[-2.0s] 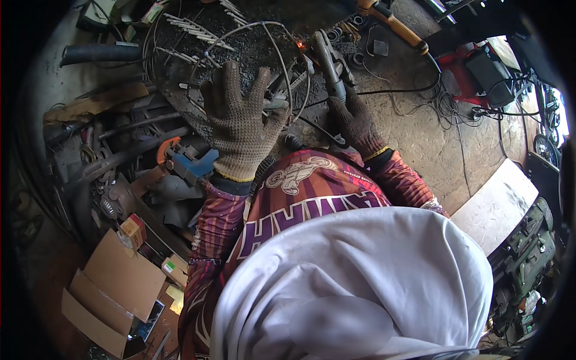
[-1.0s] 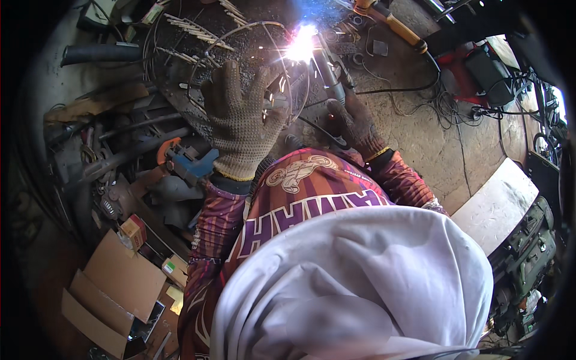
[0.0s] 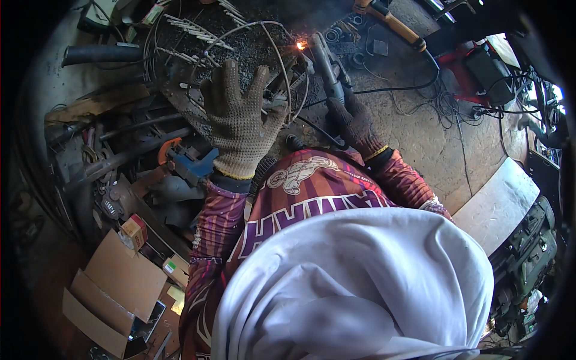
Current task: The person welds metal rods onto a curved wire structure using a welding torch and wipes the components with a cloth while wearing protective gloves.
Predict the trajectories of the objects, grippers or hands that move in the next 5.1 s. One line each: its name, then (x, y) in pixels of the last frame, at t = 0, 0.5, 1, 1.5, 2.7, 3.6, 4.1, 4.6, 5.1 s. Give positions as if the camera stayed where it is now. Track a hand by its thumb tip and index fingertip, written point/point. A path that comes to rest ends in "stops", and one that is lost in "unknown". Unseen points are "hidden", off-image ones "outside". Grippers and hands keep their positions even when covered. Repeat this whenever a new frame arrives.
welding electrode holder: (328, 67) (336, 63) (344, 60) (346, 62) (99, 251) (40, 85) (57, 61) (66, 78) (66, 78)
left hand: (284, 105)/(267, 71) (285, 99)/(266, 63) (281, 105)/(265, 69) (281, 104)/(266, 73) (212, 218)/(195, 168) (59, 64)/(60, 60) (78, 47)/(80, 43) (93, 70)/(94, 72) (196, 88)/(202, 75)
right hand: (330, 101)/(331, 89) (330, 102)/(331, 93) (341, 95)/(340, 87) (343, 98)/(341, 90) (195, 255)/(164, 155) (303, 155)/(312, 121) (320, 144)/(329, 117) (324, 144)/(330, 122) (321, 144)/(327, 122)

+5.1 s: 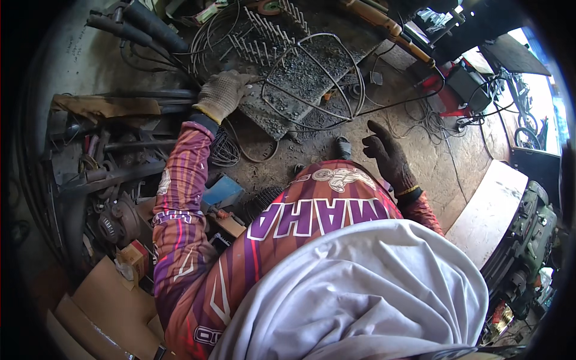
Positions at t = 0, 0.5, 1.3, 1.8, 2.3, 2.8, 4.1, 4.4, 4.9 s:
curved wire frame: (313, 82) (313, 82) (313, 82) (309, 82) (319, 74) (315, 71) (325, 87) (323, 76) (311, 92)
short pale metal rod: hidden hidden (290, 123) (316, 126) (376, 89) (362, 78) hidden hidden (279, 37)
left hand: (249, 88)/(254, 79) (252, 85)/(255, 76) (298, 129)/(307, 117) (329, 130)/(327, 116) (379, 94)/(377, 87) (368, 79)/(364, 72) (294, 52)/(287, 53) (297, 44)/(283, 46) (285, 52)/(269, 50)
right hand: (373, 139)/(371, 125) (372, 145)/(371, 130) (332, 145)/(322, 127) (344, 113)/(338, 120) (383, 101)/(369, 103) (376, 81)/(362, 81) (350, 48)/(337, 43) (340, 42)/(326, 36) (326, 45)/(316, 40)

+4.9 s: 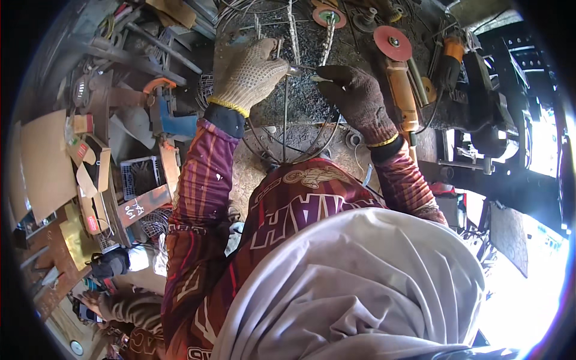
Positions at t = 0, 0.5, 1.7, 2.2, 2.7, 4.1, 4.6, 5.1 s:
short pale metal rod: (278, 49) (274, 49) (279, 46) hidden hidden (264, 65) (264, 60) (266, 71)
left hand: (281, 65)/(272, 53) (276, 68)/(271, 61) (283, 63)/(278, 56) (283, 66)/(285, 53) (273, 85)/(273, 75) (272, 80)/(265, 80) (274, 78)/(268, 81) (272, 86)/(269, 89)
right hand: (322, 86)/(321, 74) (312, 86)/(310, 73) (311, 76)/(303, 68) (322, 71)/(319, 67) (339, 70)/(335, 59) (300, 93)/(290, 84) (326, 87)/(321, 82) (328, 108)/(325, 98)

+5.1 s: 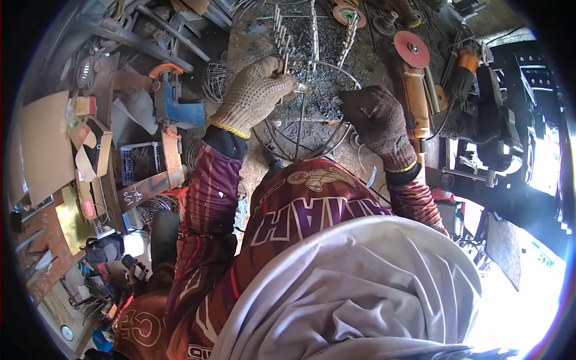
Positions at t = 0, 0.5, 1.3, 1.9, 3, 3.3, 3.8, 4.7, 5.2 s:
short pale metal rod: (286, 63) (286, 65) (286, 75) (282, 75) (283, 85) stops
left hand: (291, 79)/(287, 82) (293, 82)/(287, 82) (290, 90)/(288, 91) (287, 91)/(282, 94) (287, 100)/(289, 101) (287, 101)/(290, 100) (288, 103)/(288, 101) (287, 103)/(290, 95) (288, 104)/(291, 100)
right hand: (346, 107)/(345, 97) (323, 105)/(316, 95) (349, 107)/(347, 99) (334, 120)/(331, 114) (343, 131)/(340, 124) (334, 137)/(329, 128) (334, 153)/(331, 139) (320, 132)/(305, 117) (350, 137)/(348, 128)

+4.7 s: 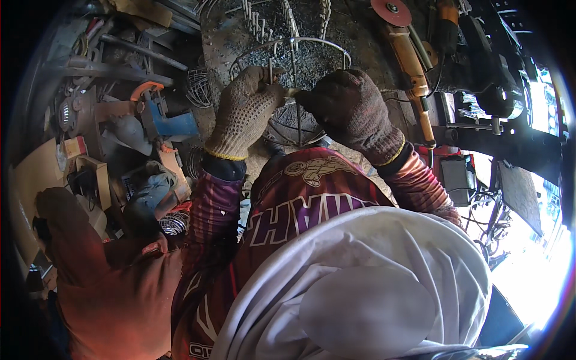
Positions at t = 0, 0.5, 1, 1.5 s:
short pale metal rod: (271, 71) (269, 72) (275, 83) (266, 81)
left hand: (277, 87)/(278, 79) (278, 88)/(281, 83) (281, 99)/(279, 96) (273, 95)/(276, 88)
right hand: (318, 110)/(300, 97) (351, 109)/(347, 100) (341, 130)/(336, 117) (327, 124)/(319, 114)

